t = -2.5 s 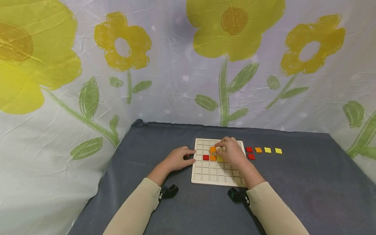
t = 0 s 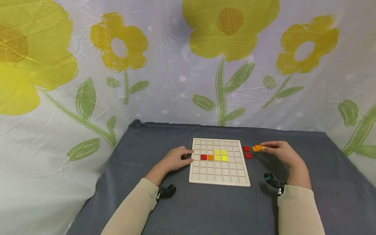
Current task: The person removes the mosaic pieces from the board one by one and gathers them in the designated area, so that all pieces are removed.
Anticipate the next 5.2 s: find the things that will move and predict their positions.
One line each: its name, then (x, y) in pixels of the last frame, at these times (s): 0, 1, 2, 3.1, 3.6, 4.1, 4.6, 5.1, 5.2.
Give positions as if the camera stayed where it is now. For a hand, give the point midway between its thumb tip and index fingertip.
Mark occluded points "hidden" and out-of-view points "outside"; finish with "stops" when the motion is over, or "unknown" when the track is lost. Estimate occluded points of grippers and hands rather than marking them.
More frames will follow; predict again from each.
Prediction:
orange square tile: (258, 148) (258, 156) stops
yellow square tile: (217, 152) (217, 152) (217, 152) (217, 152) (217, 152) (217, 152) (216, 151) (220, 146) (221, 144)
right hand: (255, 147) (256, 153) (240, 140) (219, 146) (214, 151) (213, 152) (213, 151) (217, 146) (218, 144)

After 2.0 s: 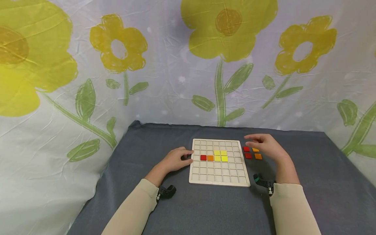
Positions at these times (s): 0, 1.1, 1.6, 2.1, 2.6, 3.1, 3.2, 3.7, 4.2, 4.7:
yellow square tile: (217, 153) (217, 153) (217, 153) (217, 153) (216, 151) (220, 147) (221, 145) (231, 139) (240, 138) (255, 139)
right hand: (240, 140) (219, 147) (214, 151) (213, 153) (212, 151) (216, 146) (218, 145) (228, 139) (237, 138) (251, 139)

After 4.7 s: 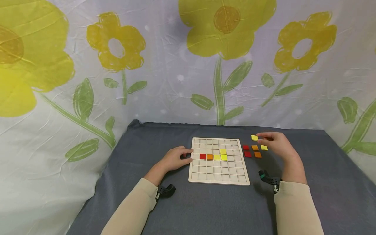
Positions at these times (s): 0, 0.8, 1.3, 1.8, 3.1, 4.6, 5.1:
yellow square tile: (254, 138) (268, 149) (267, 154) stops
right hand: (250, 137) (264, 148) (264, 152) (264, 151) (234, 139) (220, 150) (220, 150)

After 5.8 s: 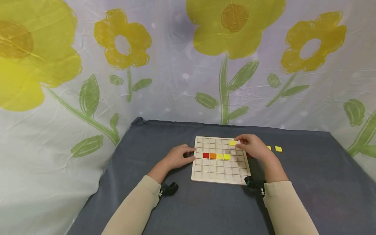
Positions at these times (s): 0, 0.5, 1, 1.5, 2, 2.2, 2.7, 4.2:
yellow square tile: (233, 143) (245, 140) (259, 140) (274, 144) (280, 153) (281, 155) stops
right hand: (230, 143) (242, 140) (255, 140) (269, 144) (278, 153) (279, 155) (277, 152) (230, 138)

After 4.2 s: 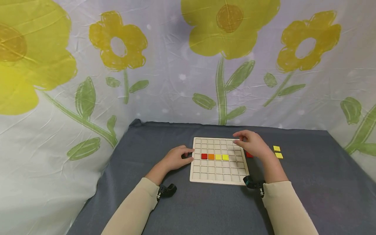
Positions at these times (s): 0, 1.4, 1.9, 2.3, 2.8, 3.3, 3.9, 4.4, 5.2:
red square tile: (204, 156) (204, 156) (204, 156) (204, 152) (214, 143) (229, 136) (243, 141) (253, 155) (251, 163)
right hand: (228, 138) (201, 157) (201, 156) (202, 152) (212, 144) (226, 137) (240, 141) (249, 155) (249, 160)

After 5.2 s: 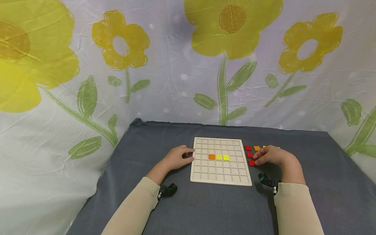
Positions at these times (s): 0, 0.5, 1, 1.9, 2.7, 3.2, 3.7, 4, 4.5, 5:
orange square tile: (211, 157) (211, 157) (211, 157) (211, 157) (211, 157) (212, 154) (222, 148) (232, 143) (249, 143) (262, 151)
right hand: (250, 161) (245, 147) (230, 142) (209, 154) (209, 157) (209, 154) (219, 148) (229, 143) (245, 143) (257, 151)

